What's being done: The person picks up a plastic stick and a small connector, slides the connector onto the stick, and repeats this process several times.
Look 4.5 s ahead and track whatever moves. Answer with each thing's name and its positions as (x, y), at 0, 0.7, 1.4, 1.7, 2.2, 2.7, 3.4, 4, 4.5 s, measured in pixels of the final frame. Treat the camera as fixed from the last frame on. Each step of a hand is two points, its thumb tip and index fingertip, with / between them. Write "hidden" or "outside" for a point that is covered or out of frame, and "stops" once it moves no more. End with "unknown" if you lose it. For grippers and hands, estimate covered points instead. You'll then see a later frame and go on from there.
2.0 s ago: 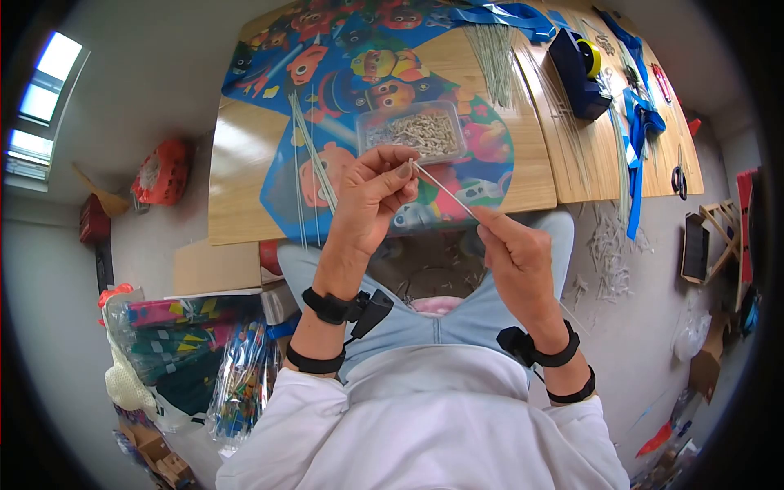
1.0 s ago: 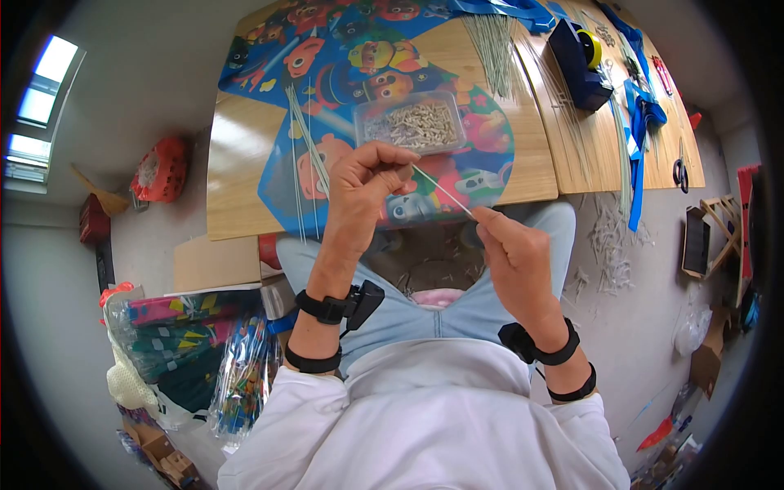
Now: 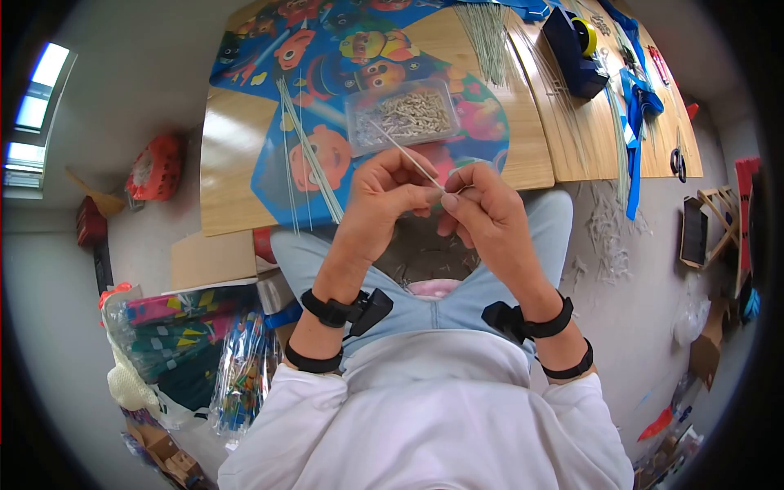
thin white plastic stick: (446, 192) (422, 155) (517, 111) hidden hidden hidden hidden hidden hidden
thin white plastic stick: (306, 169) (306, 169) (306, 154) (383, 140) (535, 123) (538, 164) (494, 204) (492, 215) (482, 231)
small white connector: (441, 190) (458, 191) hidden hidden hidden hidden hidden hidden hidden
small white connector: hidden hidden hidden hidden hidden hidden (408, 148) (413, 159) (417, 178)
left hand: (434, 191)/(429, 174) (448, 190)/(443, 177) (303, 151)/(300, 149) (373, 156)/(375, 151) (413, 111)/(416, 107) (409, 115)/(411, 109) (404, 155)/(403, 144) (409, 166)/(408, 152) (412, 183)/(414, 171)
right hand: (451, 201)/(450, 193) (469, 201)/(466, 206) (512, 133)/(515, 129) (416, 123)/(409, 115) (537, 136)/(528, 114) (532, 175)/(525, 155) (507, 218)/(501, 204) (504, 225)/(497, 210) (491, 239)/(481, 234)

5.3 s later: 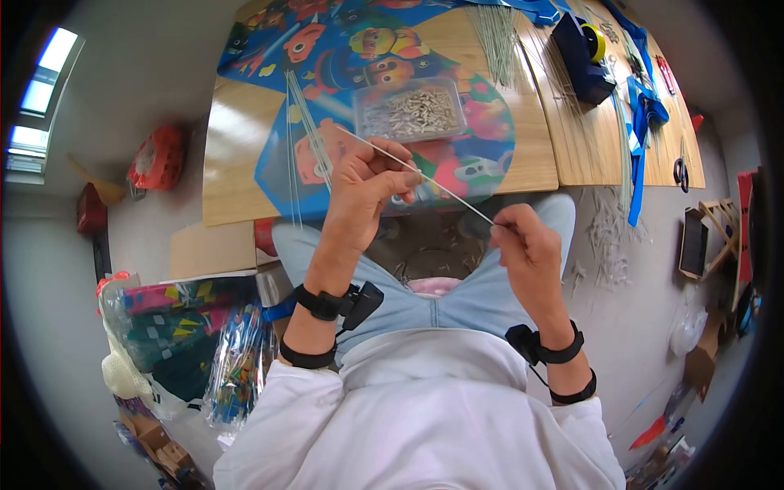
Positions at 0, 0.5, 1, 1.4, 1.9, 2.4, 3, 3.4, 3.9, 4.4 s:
thin white plastic stick: (441, 189) (547, 115) hidden hidden hidden hidden hidden hidden hidden hidden
thin white plastic stick: (298, 165) (296, 167) (295, 168) (384, 156) (568, 107) (557, 174) (536, 183) (496, 166) (480, 181) (483, 182)
small white connector: hidden hidden hidden hidden hidden hidden (430, 92) (474, 165) (470, 174) (464, 185)
left hand: (416, 179)/(409, 159) (315, 155)/(305, 146) (288, 171)/(282, 163) (341, 170)/(332, 163) (428, 108)/(427, 103) (431, 113)/(432, 109) (425, 95)/(424, 93) (465, 159)/(461, 149) (461, 192)/(470, 181) (467, 189)/(460, 177)
right hand: (500, 230)/(501, 226) (559, 139)/(556, 142) (519, 160)/(525, 151) (433, 169)/(433, 153) (564, 127)/(553, 112) (546, 182)/(535, 169) (528, 189)/(518, 177) (488, 175)/(483, 170) (483, 188)/(486, 188) (476, 187)/(468, 196)

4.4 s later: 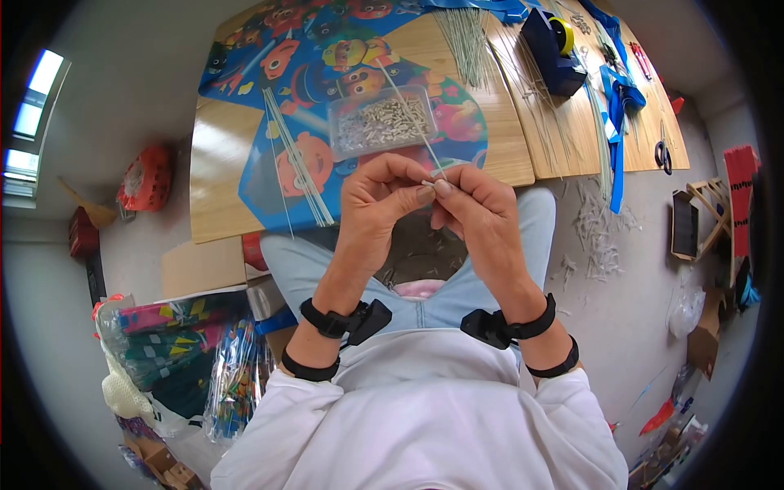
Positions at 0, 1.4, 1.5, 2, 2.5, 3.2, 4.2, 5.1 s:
thin white plastic stick: (445, 179) (463, 208) (460, 212) (459, 222) (455, 229) (397, 187) hidden hidden
thin white plastic stick: (278, 173) (278, 173) (278, 173) (278, 173) (278, 173) (278, 173) (270, 175) (451, 162)
small white connector: (428, 184) (374, 168) (376, 171) (377, 169) (377, 176) (382, 180) hidden hidden
left hand: (430, 188)/(423, 176) (375, 174)/(370, 163) (378, 176)/(374, 165) (365, 170)/(366, 164) (370, 174)/(364, 156) (376, 178)/(367, 157) (277, 197)/(263, 193) (437, 239)/(433, 227)
right hand: (440, 185)/(434, 194) (489, 228)/(470, 200) (481, 229)/(466, 207) (472, 232)/(462, 223) (465, 235)/(458, 233) (461, 219)/(463, 215) (484, 169)/(486, 160) (465, 96)/(458, 78)

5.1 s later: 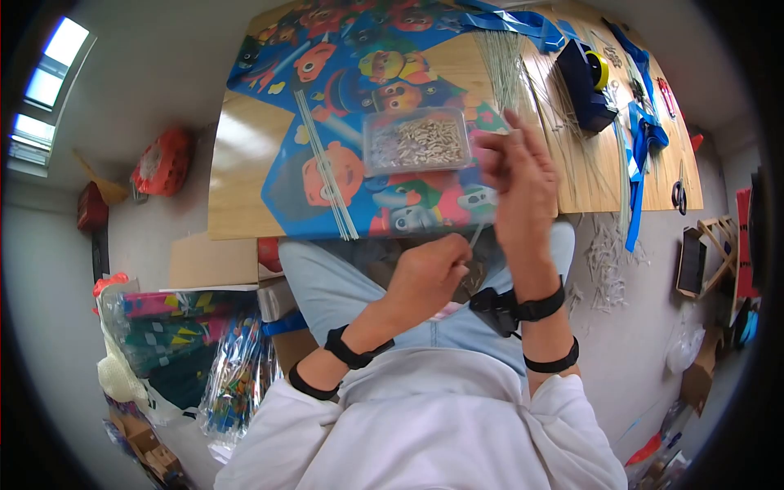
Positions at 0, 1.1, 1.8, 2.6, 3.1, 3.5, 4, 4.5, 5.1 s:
thin white plastic stick: (488, 196) (527, 220) (515, 240) (519, 247) (493, 218) (487, 223) (492, 246) stops
small white connector: hidden (419, 126) (437, 166) (431, 172) (481, 219) (477, 228) (418, 191) stops
left hand: (464, 269)/(463, 257) (414, 129)/(414, 128) (432, 171)/(436, 170) (429, 178)/(425, 172) (475, 224)/(472, 222) (473, 230)/(470, 217) (415, 195)/(418, 184) stops
right hand: (512, 135)/(505, 113) (527, 234)/(524, 218) (520, 249)/(516, 238) (521, 253)/(521, 245) (494, 221)/(494, 221) (488, 226)/(492, 228) (509, 264)/(497, 241) unknown

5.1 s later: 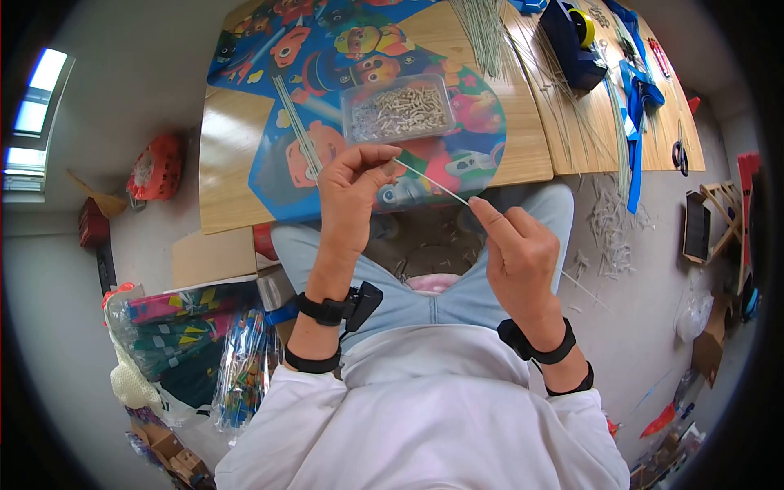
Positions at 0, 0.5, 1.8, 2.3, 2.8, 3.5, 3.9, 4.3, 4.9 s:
thin white plastic stick: (477, 209) (475, 225) (426, 184) (551, 93) hidden hidden hidden hidden hidden
thin white plastic stick: hidden hidden hidden hidden (304, 155) (297, 170) (470, 159) (586, 135) (540, 184)
small white connector: (394, 159) (399, 163) (405, 172) hidden hidden hidden hidden hidden hidden
left hand: (394, 164)/(394, 151) (390, 169)/(385, 142) (403, 175)/(400, 162) (315, 153)/(305, 152) (307, 168)/(298, 169) (316, 211)/(307, 209) (443, 234)/(445, 226) (418, 100)/(419, 92) (413, 97)/(410, 94)
right hand: (496, 230)/(480, 203) (482, 231)/(472, 225) (488, 222)/(485, 223) (561, 116)/(558, 112) (489, 179)/(491, 179) (445, 216)/(447, 215) (490, 88)/(479, 73) (585, 144)/(579, 120) (541, 189)/(533, 178)

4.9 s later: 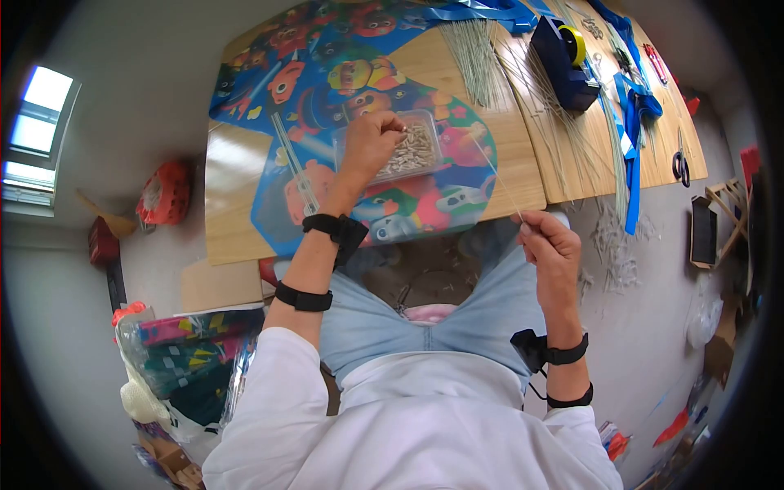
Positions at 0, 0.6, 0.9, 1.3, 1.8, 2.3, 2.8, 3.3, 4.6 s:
thin white plastic stick: (524, 223) (459, 202) (461, 207) (445, 228) (469, 244) (460, 257) (464, 256) (458, 273) (558, 120)
small white connector: (405, 129) (454, 203) (447, 223) (438, 229) (393, 208) (381, 203) (383, 208) (385, 216) hidden
left hand: (401, 136)/(398, 133) (443, 212)/(445, 209) (439, 229)/(438, 223) (428, 229)/(427, 221) (387, 216)/(388, 198) (377, 210)/(377, 195) (379, 214)/(381, 202) (376, 222)/(372, 202) (314, 248)/(305, 249)
right hand: (525, 228)/(517, 217) (470, 208)/(466, 202) (464, 221)/(461, 219) (450, 233)/(448, 233) (482, 257)/(469, 238) (477, 271)/(467, 256) (485, 272)/(473, 253) (469, 278)/(462, 276) (571, 135)/(575, 130)

